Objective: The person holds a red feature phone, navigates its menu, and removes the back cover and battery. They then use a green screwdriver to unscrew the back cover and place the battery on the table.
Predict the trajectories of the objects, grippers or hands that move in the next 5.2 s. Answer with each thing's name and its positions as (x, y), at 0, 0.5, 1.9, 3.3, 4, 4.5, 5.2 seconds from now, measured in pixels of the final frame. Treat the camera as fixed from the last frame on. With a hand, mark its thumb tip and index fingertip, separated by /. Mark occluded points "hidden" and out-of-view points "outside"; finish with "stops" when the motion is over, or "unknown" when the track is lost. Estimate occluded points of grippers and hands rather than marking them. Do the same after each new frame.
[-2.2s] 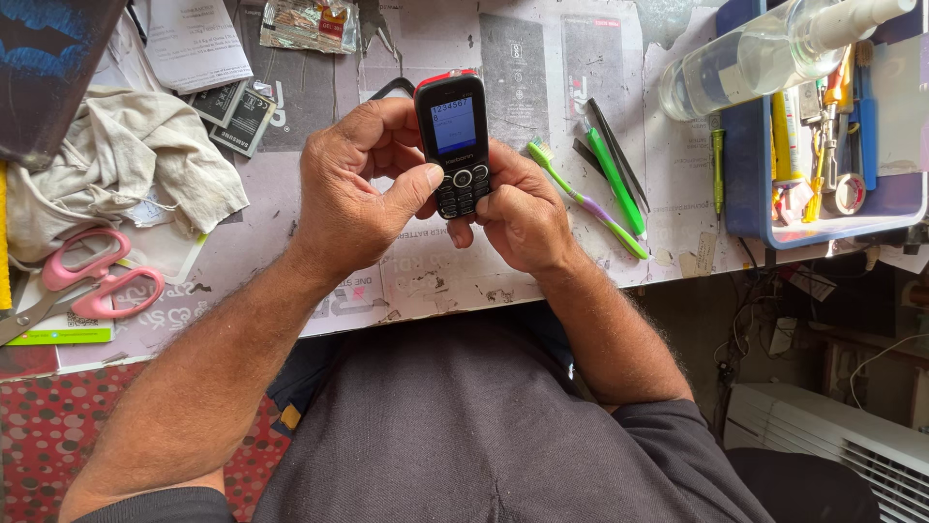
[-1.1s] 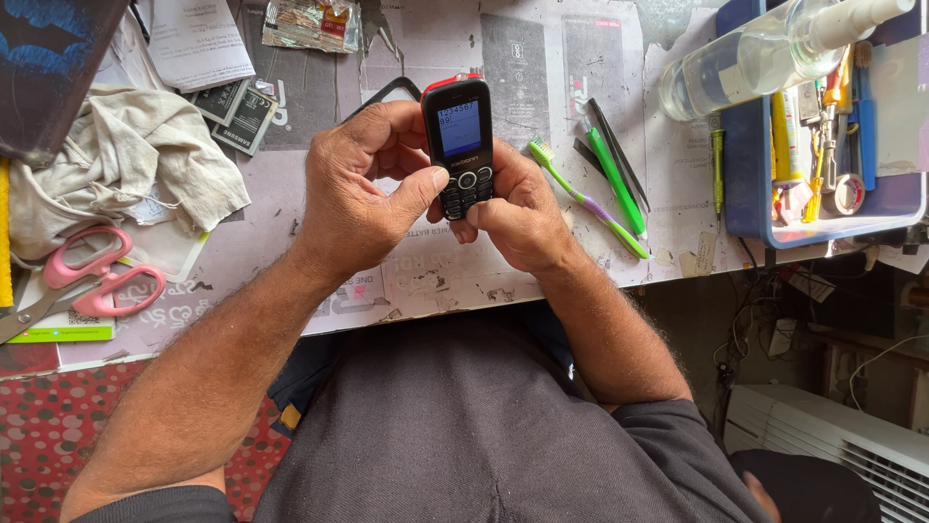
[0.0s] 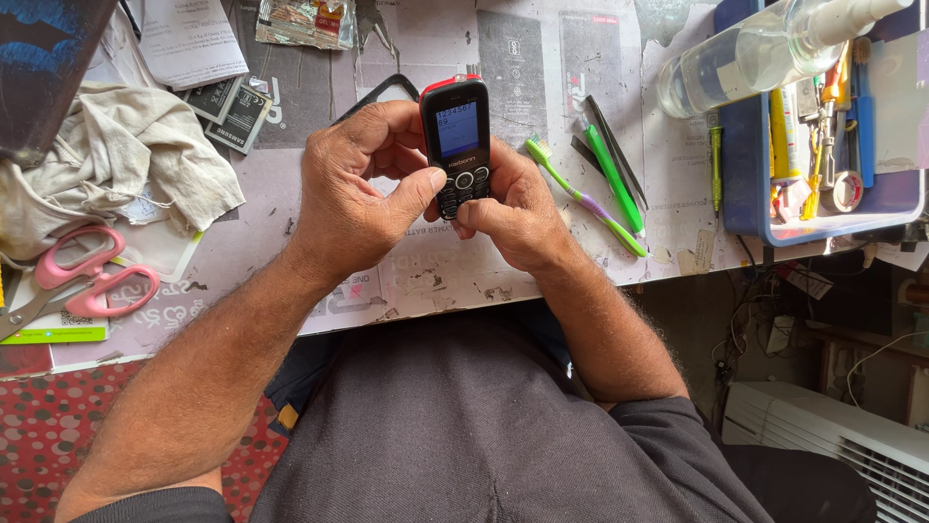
right hand: (467, 213)/(436, 153) (466, 211)/(437, 155) (467, 218)/(437, 155) (467, 216)/(438, 148) (481, 225)/(433, 151) (473, 220)/(432, 145) (488, 222)/(437, 153)

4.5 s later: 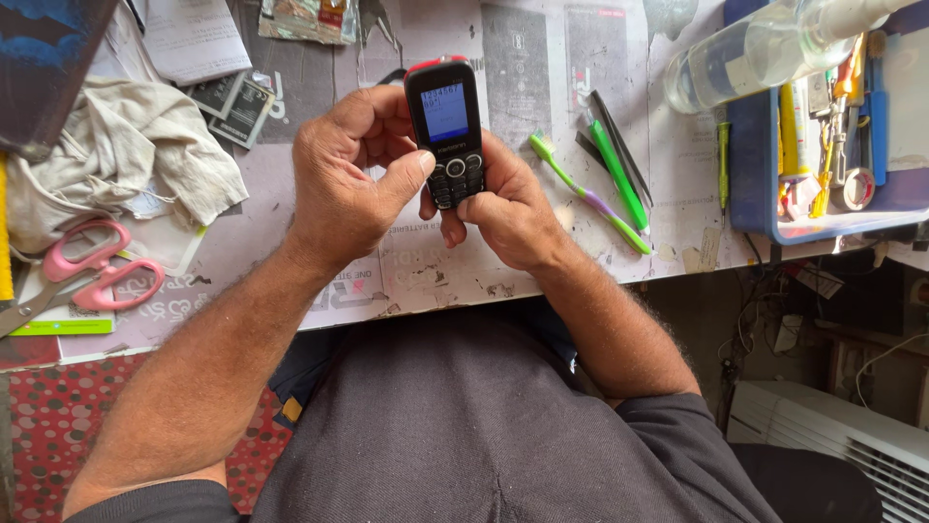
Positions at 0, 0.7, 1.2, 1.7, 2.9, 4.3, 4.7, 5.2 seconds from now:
red and black feature phone: (447, 135) (450, 134) (452, 131) (456, 143) (462, 145) stops
left hand: (424, 158)/(427, 107) (424, 154)/(427, 106) (425, 155)/(430, 104) (434, 163)/(442, 117) (440, 167)/(446, 116) (445, 179)/(446, 108) stops
right hand: (471, 212)/(430, 137) (485, 215)/(435, 144) (484, 205)/(436, 143) (488, 186)/(440, 138) (473, 188)/(441, 148) stops

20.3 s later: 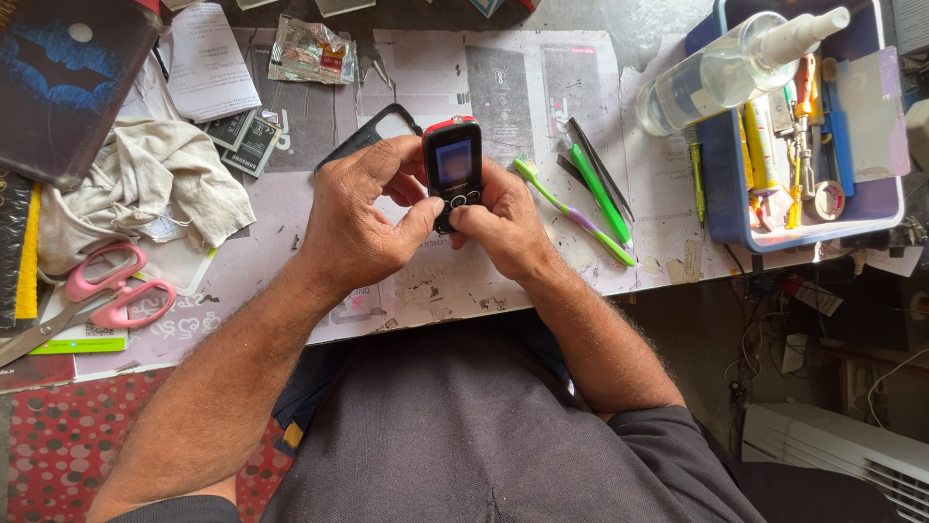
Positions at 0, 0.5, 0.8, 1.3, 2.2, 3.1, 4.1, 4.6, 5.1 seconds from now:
red and black feature phone: (454, 177) (437, 181) (444, 178) (443, 175) (467, 117) (463, 129) (462, 129) (463, 132) (419, 173)
left hand: (437, 204)/(437, 149) (471, 315)/(460, 247) (499, 373)/(505, 322) (502, 395)/(497, 347) (438, 125)/(426, 74) (436, 149)/(445, 115) (440, 154)/(447, 124) (449, 152)/(443, 99) (414, 134)/(448, 100)
right hand: (461, 215)/(437, 171) (424, 233)/(423, 192) (425, 228)/(428, 189) (425, 227)/(426, 188) (450, 173)/(448, 125) (494, 174)/(453, 107) (464, 189)/(450, 115) (472, 175)/(450, 125) (432, 212)/(412, 211)

